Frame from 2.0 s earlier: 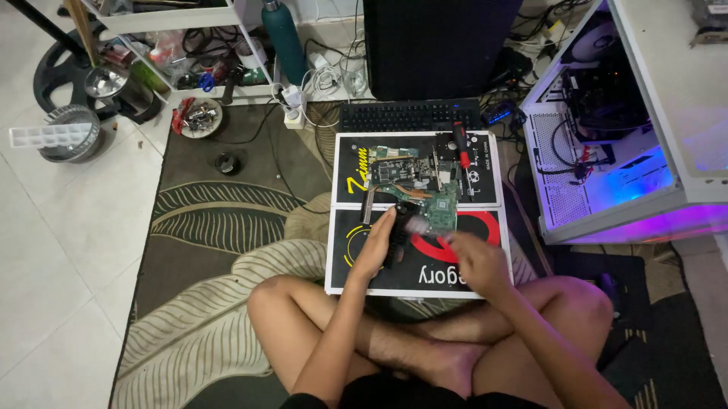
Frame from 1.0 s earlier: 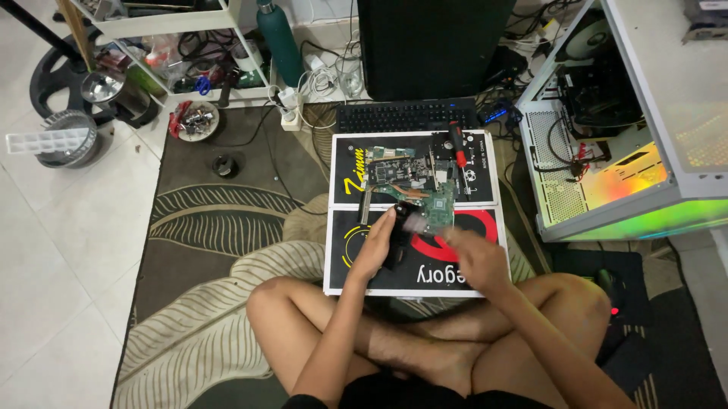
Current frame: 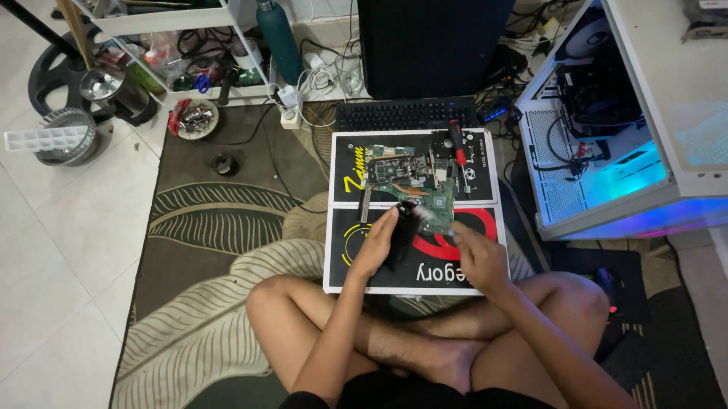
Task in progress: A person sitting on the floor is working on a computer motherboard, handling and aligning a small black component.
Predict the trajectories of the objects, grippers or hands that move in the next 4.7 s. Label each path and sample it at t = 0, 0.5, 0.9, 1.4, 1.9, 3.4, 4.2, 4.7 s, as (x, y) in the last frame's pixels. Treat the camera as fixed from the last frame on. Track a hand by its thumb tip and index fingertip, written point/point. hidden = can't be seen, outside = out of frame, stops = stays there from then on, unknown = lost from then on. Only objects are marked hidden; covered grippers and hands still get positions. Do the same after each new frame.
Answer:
toothbrush: (448, 229) (450, 227) (424, 261) (452, 223) (435, 243) (427, 261) (425, 258) (431, 248)
right hand: (460, 241)/(451, 225) (463, 239)/(454, 224) (444, 259)/(427, 251) (461, 235)/(455, 224) (442, 249)/(439, 240) (437, 262)/(431, 256) (440, 260)/(435, 256) (445, 256)/(436, 252)

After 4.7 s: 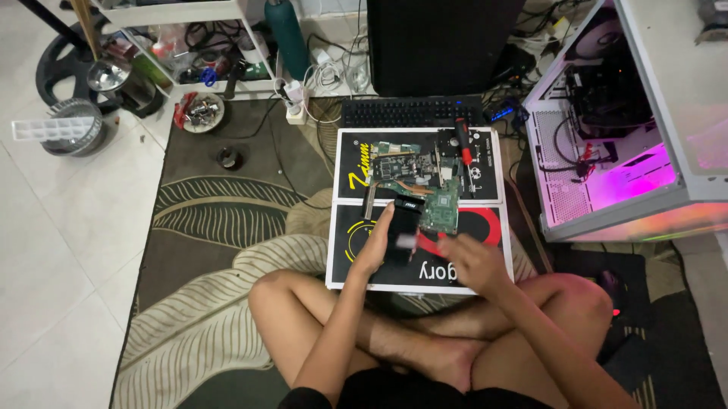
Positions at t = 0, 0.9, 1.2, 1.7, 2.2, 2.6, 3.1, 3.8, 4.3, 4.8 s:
toothbrush: (435, 244) (439, 235) (445, 227) (444, 228) (439, 233) (432, 240) (444, 223) (448, 217) (445, 215) (434, 235)
left hand: (391, 208)/(411, 212) (401, 210)/(404, 198) (393, 212)/(408, 202) (377, 206)/(406, 200) (376, 207)/(410, 197) (378, 204)/(416, 193) (372, 204)/(416, 194) (363, 211)/(413, 207) (368, 207)/(408, 203) (378, 209)/(417, 206)
right hand: (448, 252)/(440, 248) (447, 243)/(442, 238) (453, 233)/(448, 228) (449, 238)/(445, 231) (445, 242)/(440, 236) (445, 246)/(437, 240) (454, 228)/(447, 223) (455, 215)/(456, 207) (446, 209)/(456, 210) (437, 231)/(450, 235)

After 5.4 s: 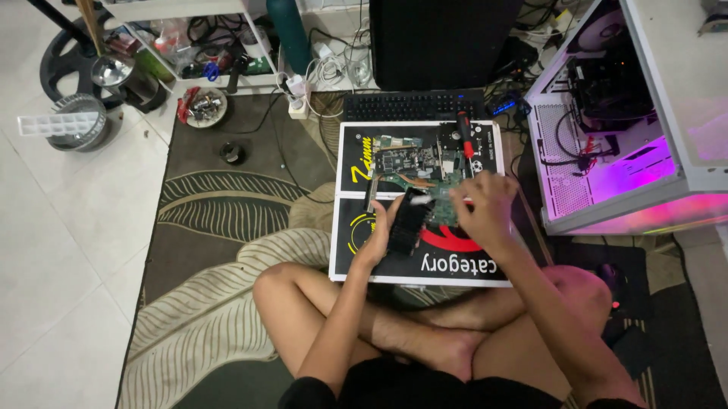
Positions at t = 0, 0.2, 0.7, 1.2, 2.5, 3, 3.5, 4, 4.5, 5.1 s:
black finned heatsink: (408, 223) (408, 221) (407, 220) (409, 219) (423, 243) (424, 240) (424, 240) (421, 240) (419, 243) (422, 246)
toothbrush: (449, 197) (427, 216) (422, 229) (424, 230) (448, 272) (470, 262) (476, 252) (473, 246) (467, 249) (461, 254)
left hand: (371, 201)/(416, 194) (372, 201)/(421, 197) (373, 191)/(416, 184) (373, 191)/(420, 185) (423, 259)/(435, 231) (437, 252)/(433, 228) (438, 252)/(434, 231) (439, 251)/(433, 230) (439, 256)/(430, 232) (439, 261)/(432, 236)
right hand: (452, 191)/(463, 193) (428, 214)/(442, 212) (420, 226)/(435, 222) (421, 226)/(435, 223) (460, 298)/(455, 279) (478, 286)/(476, 270) (480, 274)/(478, 262) (483, 256)/(476, 251) (470, 249)/(475, 248) (462, 253)/(472, 253)

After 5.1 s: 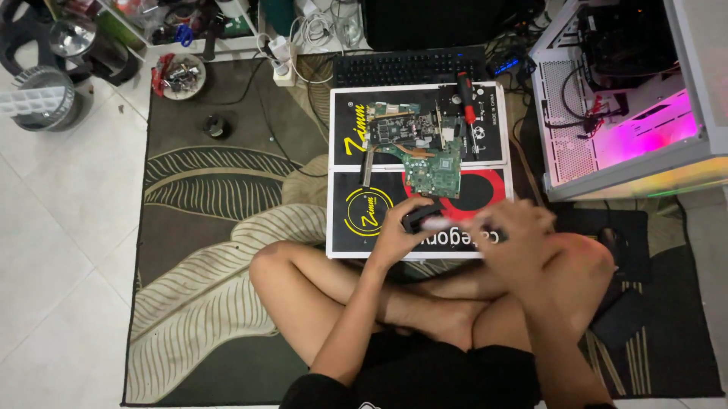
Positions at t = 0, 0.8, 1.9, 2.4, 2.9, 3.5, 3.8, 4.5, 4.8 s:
toothbrush: (464, 225) (467, 221) (496, 206) (487, 220) (484, 229) (455, 237) (480, 227) (455, 233) (486, 223)
right hand: (464, 223)/(475, 224) (463, 222)/(480, 223) (488, 206)/(510, 210) (479, 220)/(502, 224) (478, 231)/(501, 231) (445, 241)/(468, 240) (475, 229)/(500, 228) (446, 236)/(469, 234) (490, 236)/(488, 231)

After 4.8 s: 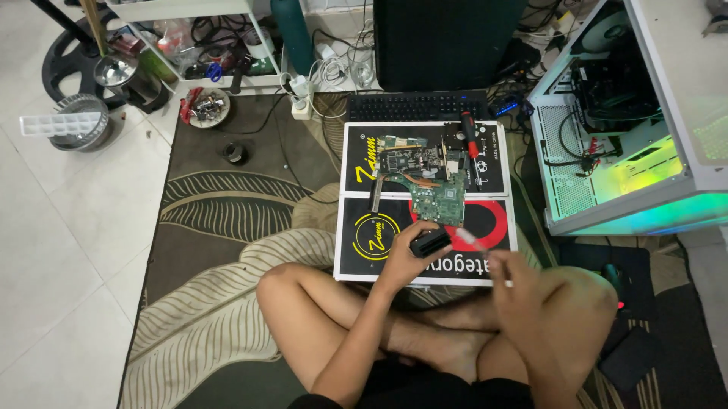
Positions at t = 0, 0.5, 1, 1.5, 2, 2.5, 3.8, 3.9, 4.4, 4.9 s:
black finned heatsink: (430, 243) (430, 245) (431, 242) (431, 243) (434, 246) (433, 246) (435, 247) (433, 247) (411, 218) (417, 214)
toothbrush: (487, 253) (465, 270) (447, 279) (447, 273) (443, 278) (443, 278) (502, 244) (505, 243) (462, 197) (460, 200)
left hand: (448, 251)/(439, 234) (444, 257)/(439, 235) (447, 252)/(438, 234) (447, 252)/(439, 234) (447, 255)/(441, 236) (447, 255)/(440, 236) (446, 257)/(443, 238) (450, 255)/(441, 237) (440, 228)/(414, 207) (429, 201)/(421, 192)
right hand: (491, 266)/(489, 261) (473, 292)/(469, 280) (458, 296)/(456, 284) (457, 294)/(454, 280) (453, 297)/(450, 284) (455, 298)/(454, 284) (519, 259)/(523, 259) (511, 264)/(505, 257) (468, 209)/(459, 207) (465, 210)/(459, 200)

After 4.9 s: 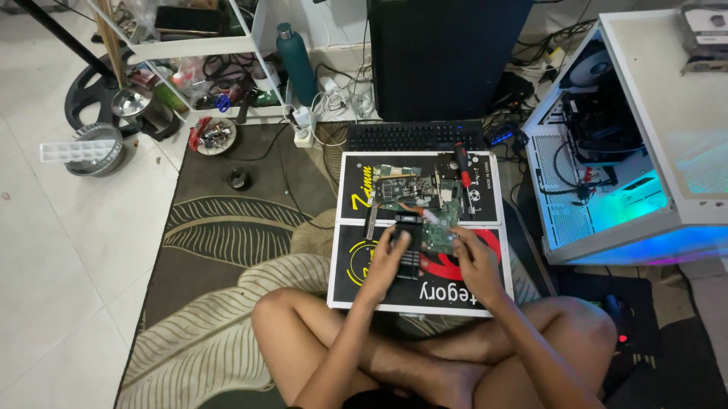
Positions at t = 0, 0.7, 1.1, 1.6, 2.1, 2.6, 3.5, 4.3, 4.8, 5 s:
black finned heatsink: (407, 245) (394, 238) (396, 243) (396, 246) (399, 247) (399, 247) (396, 248) (402, 246) stops
toothbrush: (452, 231) (419, 267) (447, 238) (445, 240) (434, 253) (428, 260) (432, 259) (423, 271) (428, 265) (452, 240)
left hand: (417, 233)/(412, 223) (383, 227)/(403, 225) (402, 229)/(406, 225) (397, 227)/(404, 223) (388, 230)/(395, 226) (392, 231)/(394, 224) (387, 232)/(395, 225) stops
right hand: (457, 241)/(451, 231) (436, 269)/(425, 262) (455, 248)/(450, 238) (453, 252)/(448, 244) (445, 257)/(438, 251) (439, 263)/(434, 256) (443, 265)/(434, 260) (434, 274)/(431, 272) (442, 269)/(436, 266) (456, 249)/(452, 243)

